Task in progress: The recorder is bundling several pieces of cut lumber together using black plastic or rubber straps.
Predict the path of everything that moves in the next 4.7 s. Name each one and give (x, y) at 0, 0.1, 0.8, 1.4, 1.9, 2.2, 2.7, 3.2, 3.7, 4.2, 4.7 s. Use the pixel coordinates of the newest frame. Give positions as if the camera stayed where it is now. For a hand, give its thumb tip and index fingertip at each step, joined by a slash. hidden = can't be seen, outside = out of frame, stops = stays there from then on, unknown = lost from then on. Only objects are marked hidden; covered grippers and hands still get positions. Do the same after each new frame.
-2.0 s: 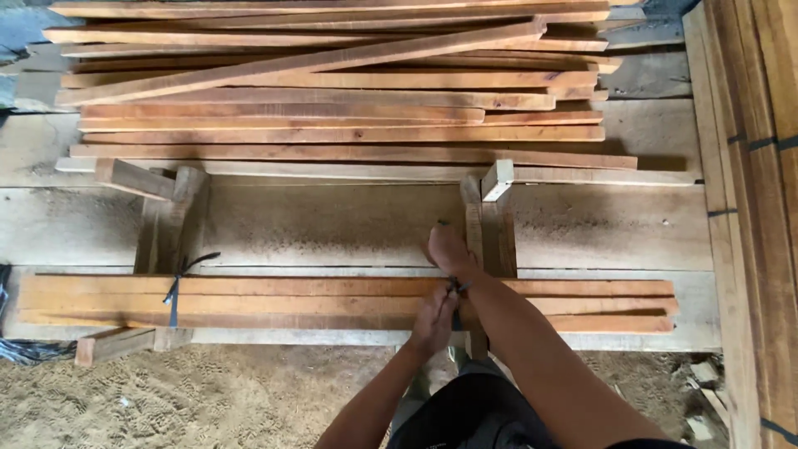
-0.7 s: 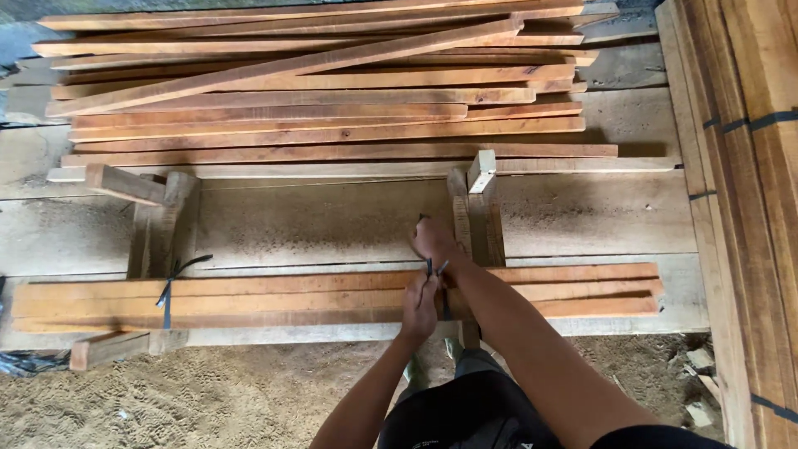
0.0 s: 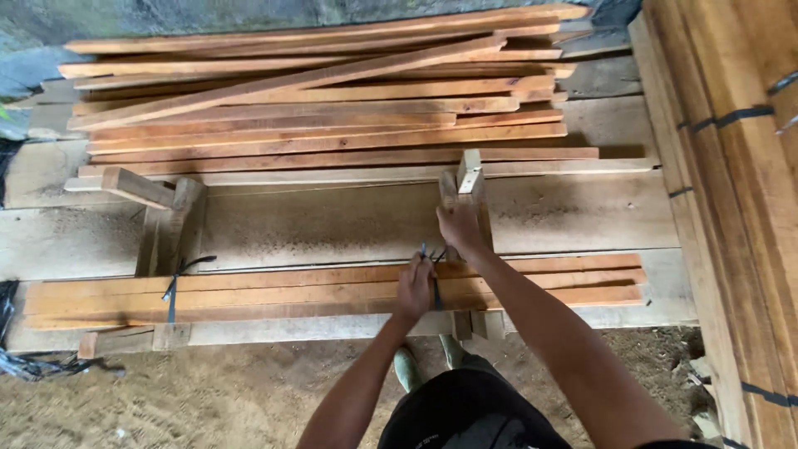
left hand: (427, 257)/(431, 273) (428, 252)/(432, 267) (417, 244)/(432, 248) (426, 279)/(422, 282) (432, 257)/(440, 269) (436, 257)/(441, 265) (445, 263)/(446, 261) (447, 266)/(443, 261) (443, 264)/(439, 270) (443, 267)/(438, 268) (439, 275)/(424, 279)
right hand: (442, 206)/(449, 226) (449, 215)/(450, 179) (448, 276)/(443, 273) (446, 281)/(445, 274) (450, 280)/(454, 287) (466, 270)/(460, 277) (464, 248)/(455, 249) (427, 234)/(420, 221) (445, 276)/(445, 254) (445, 269)/(440, 261) (445, 267)/(441, 264)

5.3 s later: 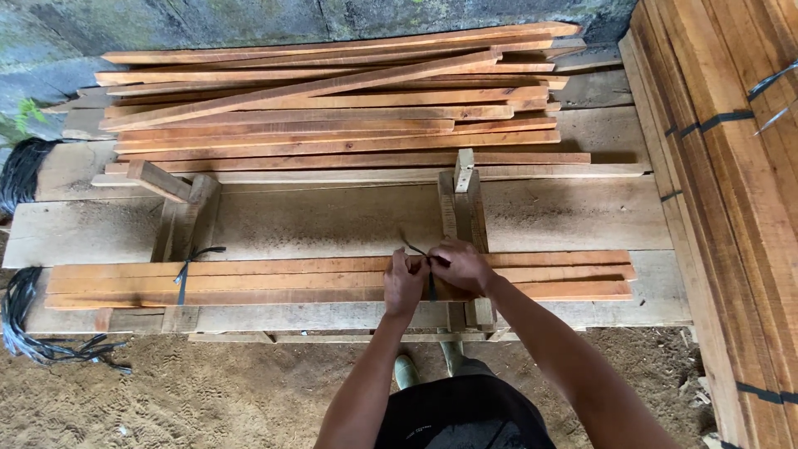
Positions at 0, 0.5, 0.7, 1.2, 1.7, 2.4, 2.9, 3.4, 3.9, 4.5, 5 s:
left hand: (425, 261)/(409, 268) (423, 257)/(416, 253) (428, 262)/(426, 257) (428, 263)/(426, 260) (427, 269)/(423, 272) (433, 262)/(428, 272) (435, 262)/(426, 276) (430, 264)/(428, 276) (354, 259)/(347, 265) stops
right hand: (431, 257)/(432, 257) (428, 255)/(434, 261) (428, 253)/(440, 261) (429, 252)/(432, 261) (428, 249)/(433, 244) (435, 235)/(444, 237) (426, 234)/(431, 237) (427, 226)/(431, 231) (408, 264)/(418, 257) stops

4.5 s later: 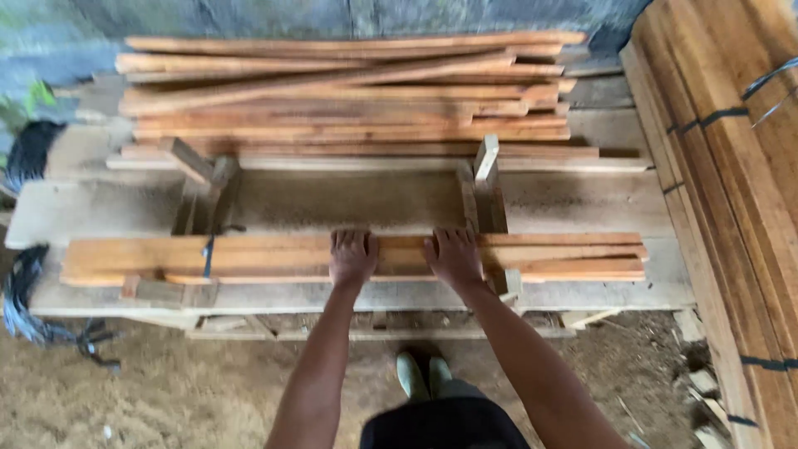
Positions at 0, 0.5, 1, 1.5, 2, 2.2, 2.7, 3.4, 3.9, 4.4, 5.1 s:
strapped bundle of wooden slats: (358, 257) (356, 258) (351, 265) (341, 263) (329, 260) (328, 261) (330, 244) (335, 228) (338, 226) (338, 226) (330, 226)
black tying strap: hidden hidden (444, 260) (436, 260) (428, 254) (430, 254) (429, 218) (435, 225) hidden hidden hidden
left hand: (373, 235)/(365, 239) (375, 235)/(369, 240) (332, 255)/(326, 239) (265, 250)/(255, 244) (264, 287)/(252, 237) (263, 285)/(251, 237) (258, 249)/(260, 225) (318, 233)/(304, 201) (258, 246)/(257, 205) (257, 245)/(248, 210) (263, 243)/(240, 212)
right hand: (427, 243)/(436, 235) (427, 243)/(439, 238) (380, 249)/(399, 251) (337, 257)/(360, 239) (367, 287)/(379, 237) (369, 287)/(381, 238) (353, 257)/(379, 233) (314, 259)/(319, 202) (398, 244)/(400, 201) (406, 248)/(416, 210) (387, 242)/(410, 210)

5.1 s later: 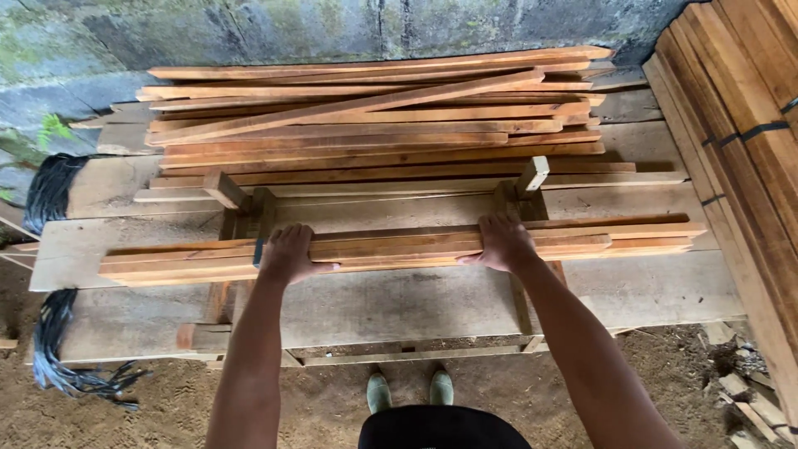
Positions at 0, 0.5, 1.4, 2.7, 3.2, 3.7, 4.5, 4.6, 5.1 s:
left hand: (334, 269)/(309, 239) (364, 264)/(338, 230) (428, 239)/(420, 229) (510, 259)/(485, 227) stops
right hand: (462, 261)/(482, 228) (463, 259)/(483, 227) (467, 263)/(486, 231) (566, 253)/(580, 224) (591, 258)/(579, 222) (623, 258)/(610, 216) (615, 246)/(619, 220) stops

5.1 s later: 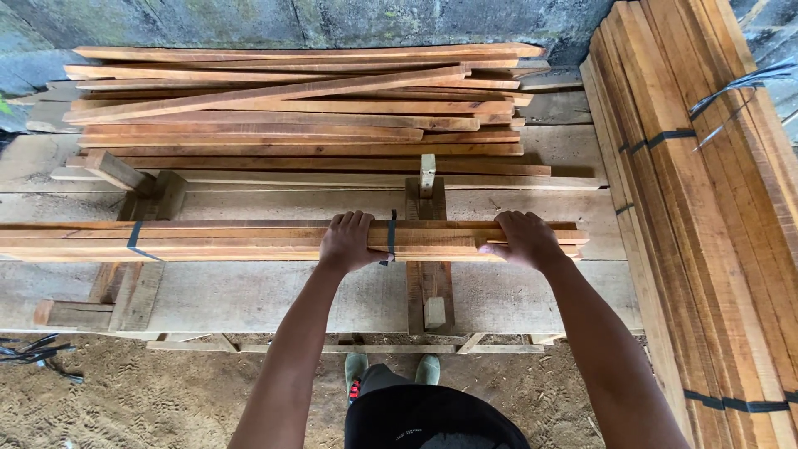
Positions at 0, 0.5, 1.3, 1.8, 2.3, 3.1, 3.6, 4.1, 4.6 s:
strapped bundle of wooden slats: (273, 241) (272, 240) (273, 239) (282, 239) (288, 245) (284, 243) (281, 241) (275, 243) (252, 245)
black tying strap: (391, 236) (390, 231) hidden hidden hidden (379, 238) (380, 237) (369, 241) (317, 245)
left hand: (386, 259)/(368, 222) (405, 257)/(386, 222) (411, 255)/(406, 218) (403, 256)/(404, 221) (236, 264)/(228, 222) (230, 259)/(216, 222) (229, 259)/(216, 222) (223, 258)/(212, 223) (146, 261)/(146, 222)
right hand: (486, 250)/(501, 227) (485, 252)/(498, 224) (479, 265)/(490, 224) (400, 266)/(418, 221) (372, 264)/(397, 229) (307, 264)/(328, 229) (309, 261)/(326, 227) (298, 262)/(320, 227) (182, 264)/(214, 228)

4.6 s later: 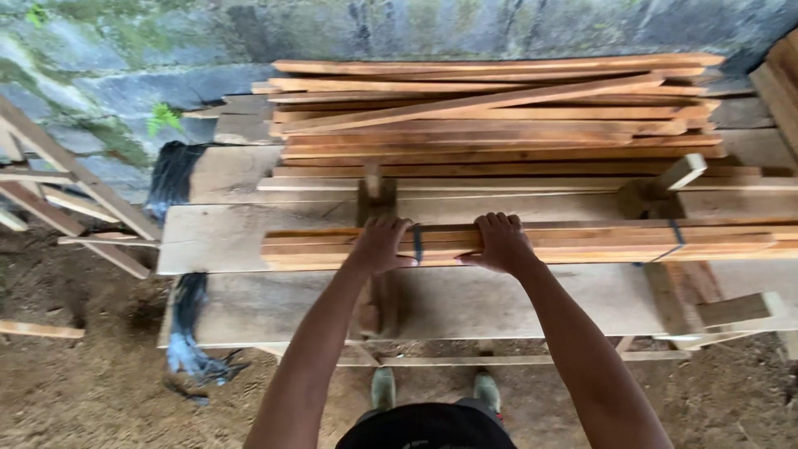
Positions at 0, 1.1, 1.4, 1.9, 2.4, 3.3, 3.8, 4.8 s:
strapped bundle of wooden slats: (549, 242) (538, 245) (540, 246) (537, 242) (538, 243) (525, 240) (538, 236) (551, 242)
black tying strap: (677, 237) (643, 239) (648, 241) (641, 236) (642, 238) (623, 234) (645, 230) (678, 236)
left hand: (412, 262)/(410, 222) (345, 256)/(335, 238) (274, 243)/(288, 225) (271, 229)/(284, 223) (273, 231)/(286, 223) (270, 224)/(285, 218) (287, 221)/(300, 216) (438, 247)/(416, 229)
right hand: (459, 263)/(478, 227) (400, 263)/(413, 230) (394, 264)/(406, 229) (345, 264)/(360, 226) (344, 264)/(359, 229) (330, 256)/(351, 224) (336, 255)/(355, 221) (456, 263)/(457, 223)

